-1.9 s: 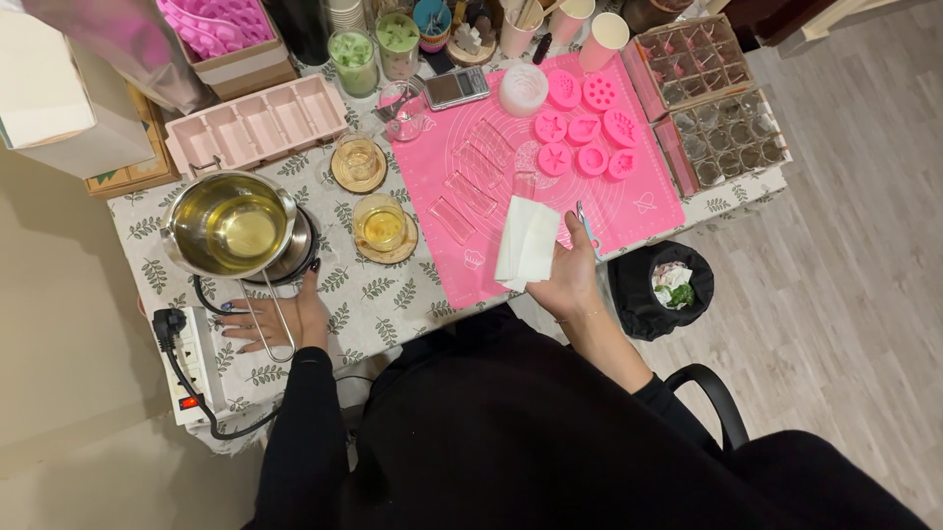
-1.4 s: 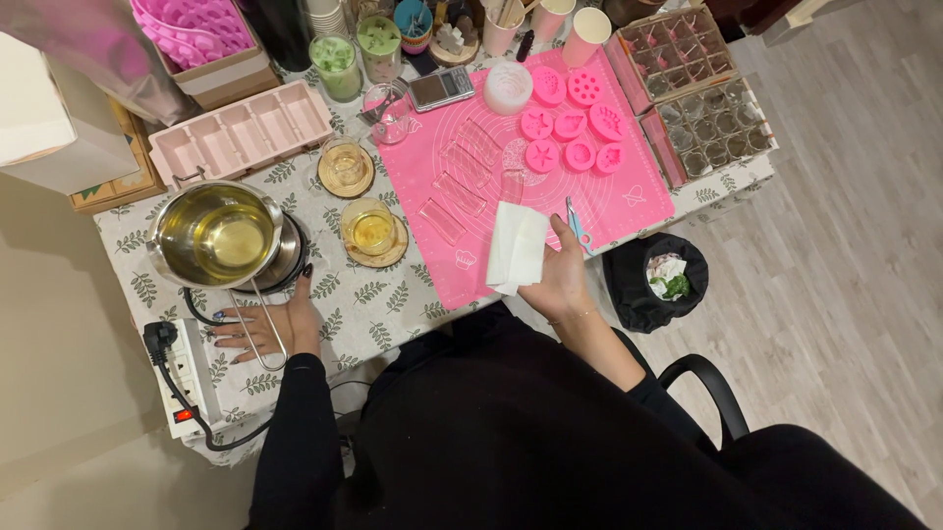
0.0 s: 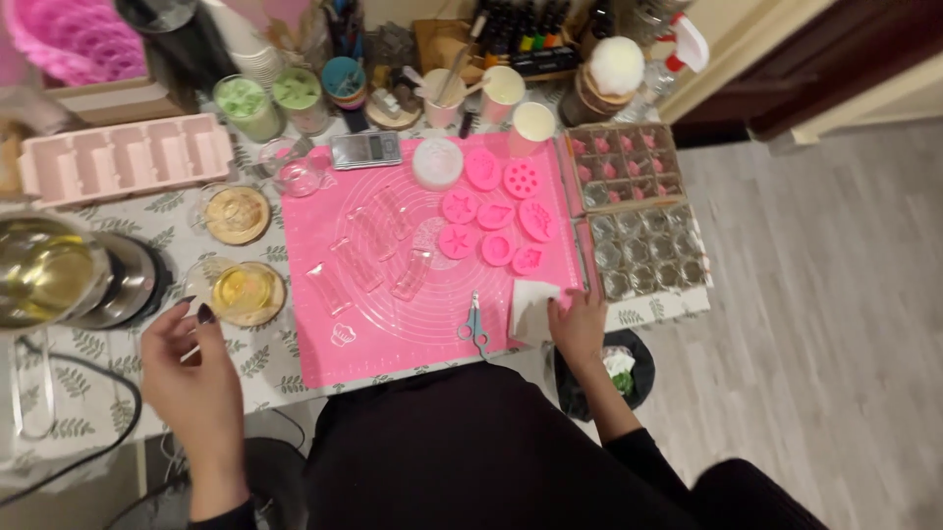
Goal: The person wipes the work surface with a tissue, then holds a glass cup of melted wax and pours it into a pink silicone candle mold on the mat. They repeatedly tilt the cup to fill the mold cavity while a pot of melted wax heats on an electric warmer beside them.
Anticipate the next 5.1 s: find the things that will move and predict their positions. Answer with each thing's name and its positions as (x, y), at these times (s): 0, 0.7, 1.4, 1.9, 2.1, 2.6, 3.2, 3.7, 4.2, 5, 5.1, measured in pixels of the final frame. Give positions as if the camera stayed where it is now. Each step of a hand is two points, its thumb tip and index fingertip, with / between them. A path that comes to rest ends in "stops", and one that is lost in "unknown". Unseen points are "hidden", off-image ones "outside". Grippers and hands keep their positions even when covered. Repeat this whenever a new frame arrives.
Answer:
glass beaker of melted wax: (242, 289) (227, 281) (257, 265) (508, 238) (547, 228) (541, 183) (552, 177) (554, 188) (554, 188) (538, 192) (536, 198)
left hand: (210, 318)/(189, 307) (34, 354)/(10, 328) (75, 290)/(56, 256) (328, 249)/(313, 217) (391, 232)/(378, 203) (434, 185)/(427, 158) (449, 186)/(443, 159) (438, 193)/(436, 175) (447, 209)/(447, 193) stops
right hand: (553, 300)/(569, 291) (216, 310)/(180, 241) (214, 303)/(225, 230) (494, 250)/(534, 196) (547, 231)/(576, 184) (552, 184)/(579, 144) (548, 192)/(564, 157) (558, 199)/(567, 172) (545, 212)/(559, 174) (529, 216)/(541, 175) (525, 220)/(538, 180)

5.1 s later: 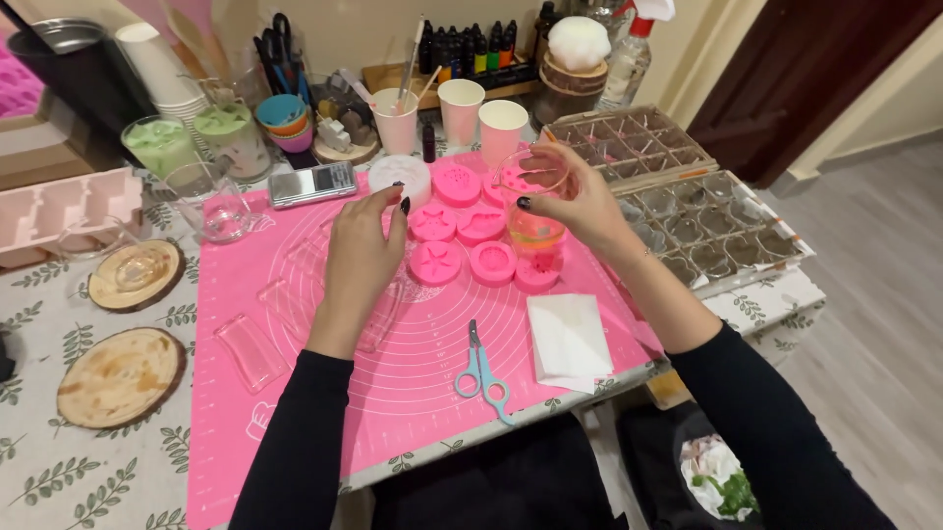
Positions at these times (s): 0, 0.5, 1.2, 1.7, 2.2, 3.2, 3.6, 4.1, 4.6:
glass beaker of melted wax: (538, 206) (527, 197) (516, 189) (524, 203) (515, 209) (511, 211) (514, 198) (544, 200) (575, 192)
left hand: (401, 208)/(398, 190) (413, 231)/(411, 207) (417, 228)/(410, 203) (451, 261)/(413, 200) (449, 255)/(408, 202) (377, 211)/(351, 165) (446, 280)/(396, 194) (447, 300)/(404, 198) (436, 263)/(410, 183)
right hand: (528, 204)/(530, 149) (519, 201)/(515, 146) (507, 196)/(504, 141) (514, 204)/(512, 151) (506, 207)/(509, 157) (503, 213)/(504, 161) (508, 199)/(504, 145) (543, 201)/(541, 148) (585, 187)/(577, 141)

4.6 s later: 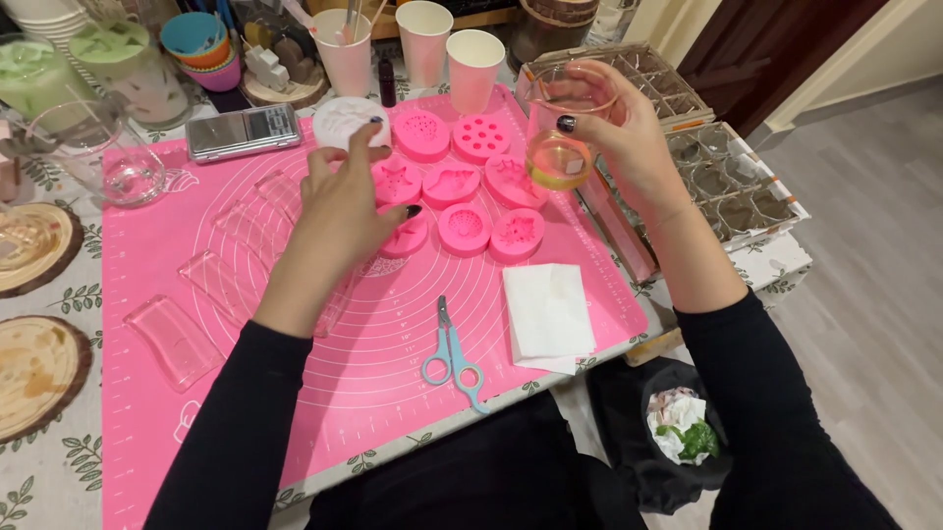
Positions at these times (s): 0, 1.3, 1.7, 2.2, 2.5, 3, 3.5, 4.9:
glass beaker of melted wax: (563, 130) (498, 94) (485, 92) (495, 96) (490, 99) (487, 104) (483, 99) (543, 118)
pink oval silicone mold with dotted cavity: (420, 134) (420, 134) (420, 134) (420, 134) (420, 134) (420, 134) (420, 134) (421, 207)
left hand: (406, 216)/(369, 120) (373, 202)/(301, 109) (379, 200)/(304, 109) unknown
right hand: (575, 123)/(566, 67) (495, 86)/(497, 27) (470, 88)/(478, 33) (477, 93)/(488, 34) (469, 99)/(487, 42) (464, 102)/(485, 50) (461, 91)/(475, 42) (534, 112)/(537, 53)

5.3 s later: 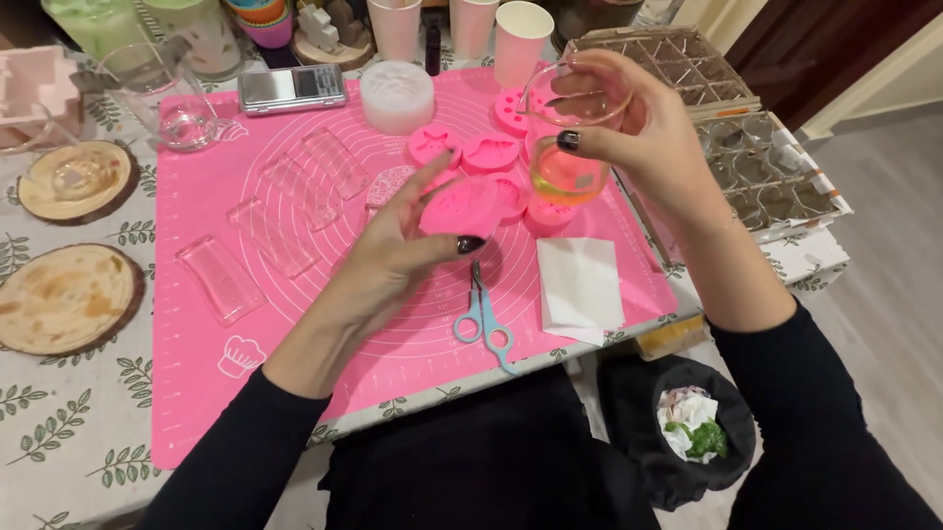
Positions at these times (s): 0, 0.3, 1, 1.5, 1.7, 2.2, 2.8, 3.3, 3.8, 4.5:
glass beaker of melted wax: (572, 137) (573, 149) (535, 191) (533, 229) (532, 241) (499, 220) (503, 173) (503, 27) hidden hidden
pink oval silicone mold with dotted cavity: (461, 211) (453, 186) (422, 224) (416, 238) (408, 246) (400, 222) (380, 205) (336, 81) hidden hidden
left hand: (467, 243)/(453, 151) (422, 171)/(434, 128) (398, 232)/(412, 213) (372, 249)/(400, 234) (370, 254)/(397, 238) (354, 221)/(394, 209) (337, 214)/(373, 199) (251, 84)/(327, 98) unknown
right hand: (577, 140)/(571, 59) (583, 162)/(573, 69) (529, 214)/(533, 120) (532, 259)/(548, 149) (529, 271)/(542, 169) (492, 244)/(500, 145) (501, 199)/(509, 107) (504, 39)/outside unknown

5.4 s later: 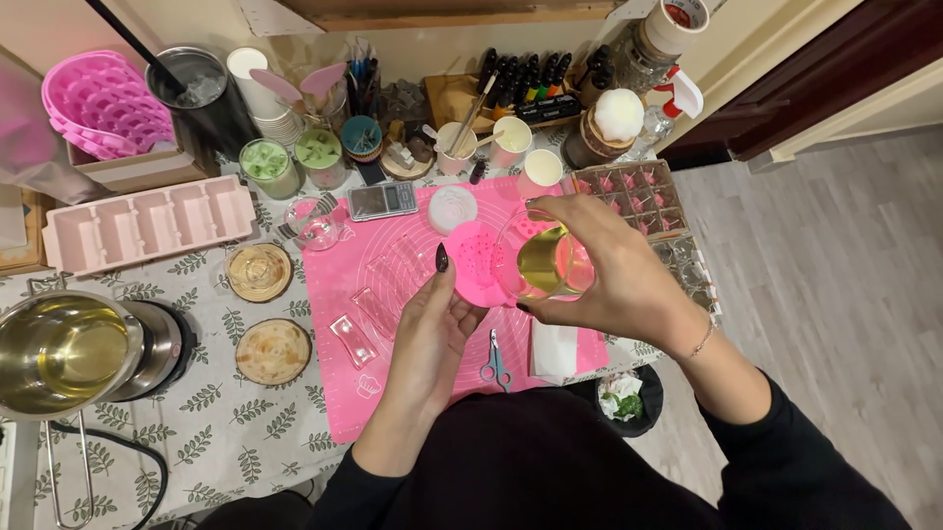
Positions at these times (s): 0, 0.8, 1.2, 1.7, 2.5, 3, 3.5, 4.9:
glass beaker of melted wax: (550, 261) (546, 266) (547, 266) (548, 271) (553, 269) (558, 267) (559, 267) (613, 260)
right hand: (528, 304)/(537, 208) (529, 314)/(526, 218) (534, 314)/(528, 216) (533, 315)/(527, 220) (536, 313)/(535, 219) (540, 310)/(551, 210) (538, 302)/(553, 208) (596, 278)/(632, 218)

